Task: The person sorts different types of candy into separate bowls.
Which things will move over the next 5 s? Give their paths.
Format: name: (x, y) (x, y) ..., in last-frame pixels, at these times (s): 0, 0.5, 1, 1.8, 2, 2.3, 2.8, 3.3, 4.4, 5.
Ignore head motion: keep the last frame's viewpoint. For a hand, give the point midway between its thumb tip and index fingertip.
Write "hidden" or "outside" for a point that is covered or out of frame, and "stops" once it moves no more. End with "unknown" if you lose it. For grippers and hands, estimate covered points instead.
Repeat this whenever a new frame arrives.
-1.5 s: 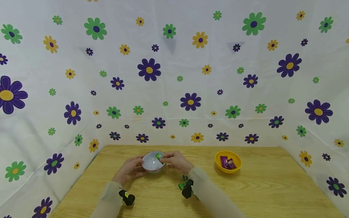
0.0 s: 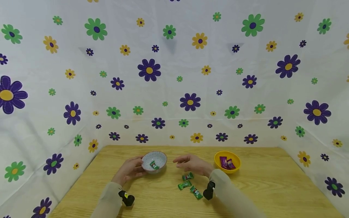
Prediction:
green wrapped candy: (196, 193) (196, 193) (196, 193) (196, 193) (198, 193) (198, 193) (198, 193) (196, 189) (181, 172) (172, 165)
right hand: (170, 160) (183, 172) (186, 180) (187, 184) (187, 185) (187, 185) (188, 183) (187, 177) (175, 162) (168, 156)

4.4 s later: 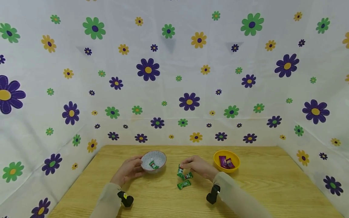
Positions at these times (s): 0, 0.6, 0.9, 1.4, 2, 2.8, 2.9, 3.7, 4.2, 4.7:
green wrapped candy: (181, 172) (172, 165) (169, 163) (162, 161) (157, 166) stops
right hand: (174, 162) (167, 156) (165, 154) (160, 151) (157, 152) (162, 153) (164, 153) (174, 158) (180, 164) (180, 167)

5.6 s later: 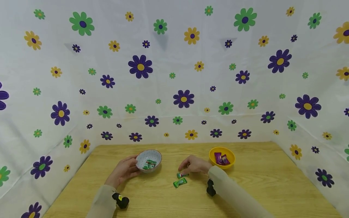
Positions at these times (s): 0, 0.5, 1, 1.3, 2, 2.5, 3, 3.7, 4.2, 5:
green wrapped candy: (182, 174) (181, 174) (182, 174) (182, 174) (181, 169) (175, 163) (163, 163) (152, 160) stops
right hand: (175, 168) (175, 169) (176, 169) (176, 169) (174, 164) (169, 159) (159, 158) (149, 155) (147, 155) (154, 153)

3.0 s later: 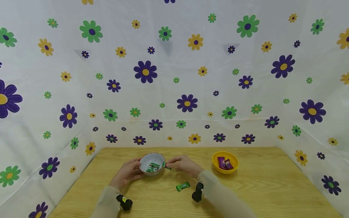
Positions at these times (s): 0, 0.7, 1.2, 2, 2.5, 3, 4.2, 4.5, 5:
green wrapped candy: (166, 166) (156, 162) stops
right hand: (162, 161) (153, 158) (151, 158) (157, 156) (161, 160) (169, 164) (176, 180) stops

